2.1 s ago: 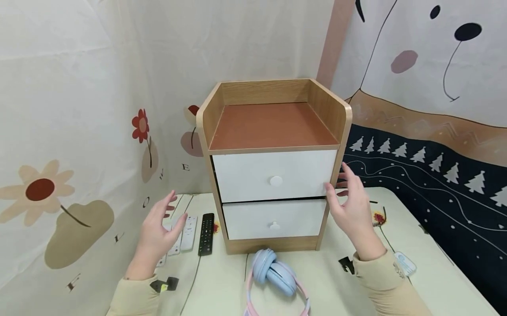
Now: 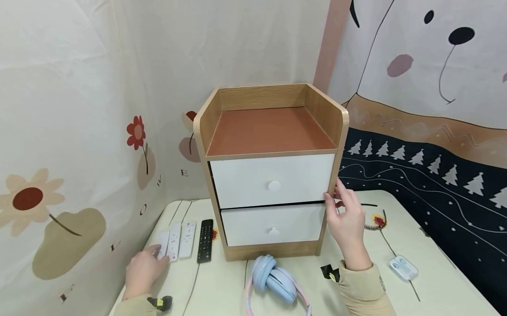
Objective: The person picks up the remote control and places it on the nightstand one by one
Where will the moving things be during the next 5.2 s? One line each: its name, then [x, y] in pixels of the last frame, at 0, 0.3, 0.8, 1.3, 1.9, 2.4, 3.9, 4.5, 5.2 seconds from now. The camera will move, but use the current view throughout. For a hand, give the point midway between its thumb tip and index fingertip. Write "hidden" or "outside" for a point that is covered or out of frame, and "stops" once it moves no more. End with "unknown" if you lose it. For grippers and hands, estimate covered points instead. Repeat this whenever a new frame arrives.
white remote control: [162, 244] [161, 244] [163, 230] [171, 183] [179, 140] [231, 133] [295, 131] [300, 128] [300, 127]
left hand: [154, 253] [154, 254] [157, 236] [164, 193] [172, 152] [222, 145] [285, 140] [289, 138] [289, 137]

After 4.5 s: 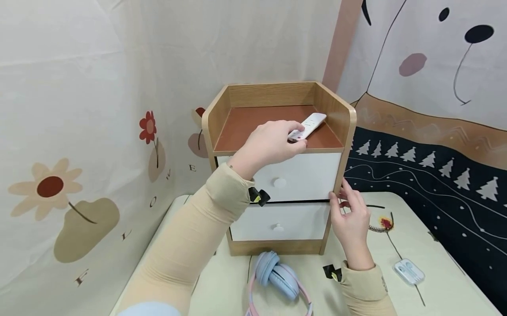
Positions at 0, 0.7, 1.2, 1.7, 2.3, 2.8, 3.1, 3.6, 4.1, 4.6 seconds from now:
left hand: [297, 136] [297, 135] [291, 141] [268, 162] [210, 183] [193, 198] [188, 208] [181, 223] [179, 234] [176, 239]

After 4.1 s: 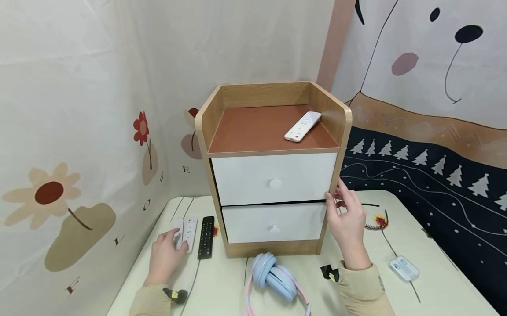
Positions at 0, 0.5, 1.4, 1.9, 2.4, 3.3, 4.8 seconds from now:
white remote control: [177, 232] [176, 232] [177, 234] [181, 229] [190, 199] [202, 136] [273, 133]
left hand: [173, 236] [170, 241] [169, 244] [172, 237] [181, 210] [190, 157] [260, 144]

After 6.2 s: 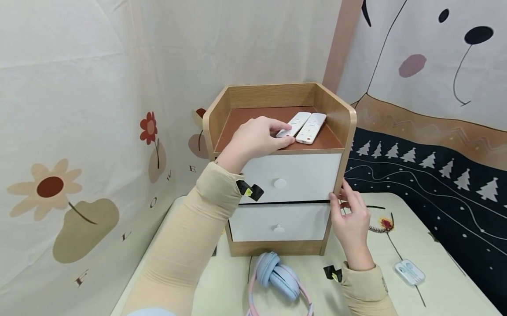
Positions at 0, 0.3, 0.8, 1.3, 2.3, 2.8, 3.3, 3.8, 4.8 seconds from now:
white remote control: [195, 232] [195, 232] [195, 232] [195, 232] [195, 232] [195, 232] [194, 233] [195, 231] [193, 216]
left hand: [286, 134] [285, 134] [279, 133] [235, 151] [188, 206] [187, 222] [187, 235] [186, 239] [184, 224]

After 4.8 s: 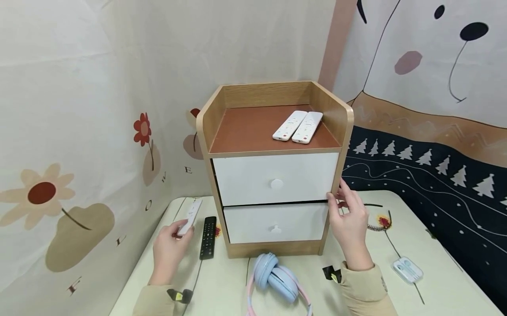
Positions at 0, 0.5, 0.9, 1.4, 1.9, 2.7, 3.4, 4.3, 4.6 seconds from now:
white remote control: [189, 218] [191, 190] [186, 163] [185, 130] [236, 122] [260, 130] [269, 127] [274, 126] [274, 126]
left hand: [181, 225] [183, 203] [178, 179] [177, 153] [225, 145] [251, 142] [262, 135] [269, 132] [268, 132]

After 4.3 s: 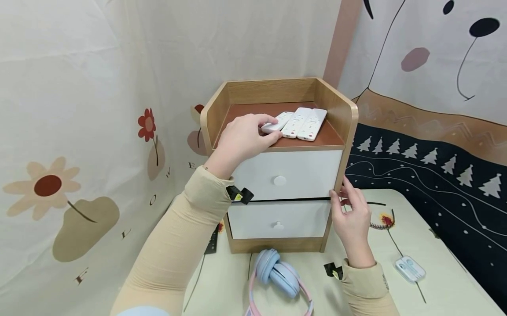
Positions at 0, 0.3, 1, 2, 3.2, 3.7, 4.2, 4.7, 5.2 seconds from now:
black remote control: [212, 242] [212, 242] [212, 242] [212, 242] [212, 242] [210, 228] [212, 227] [212, 227] [210, 222]
left hand: [272, 129] [271, 129] [255, 137] [194, 179] [204, 220] [205, 230] [203, 233] [202, 236] [200, 228]

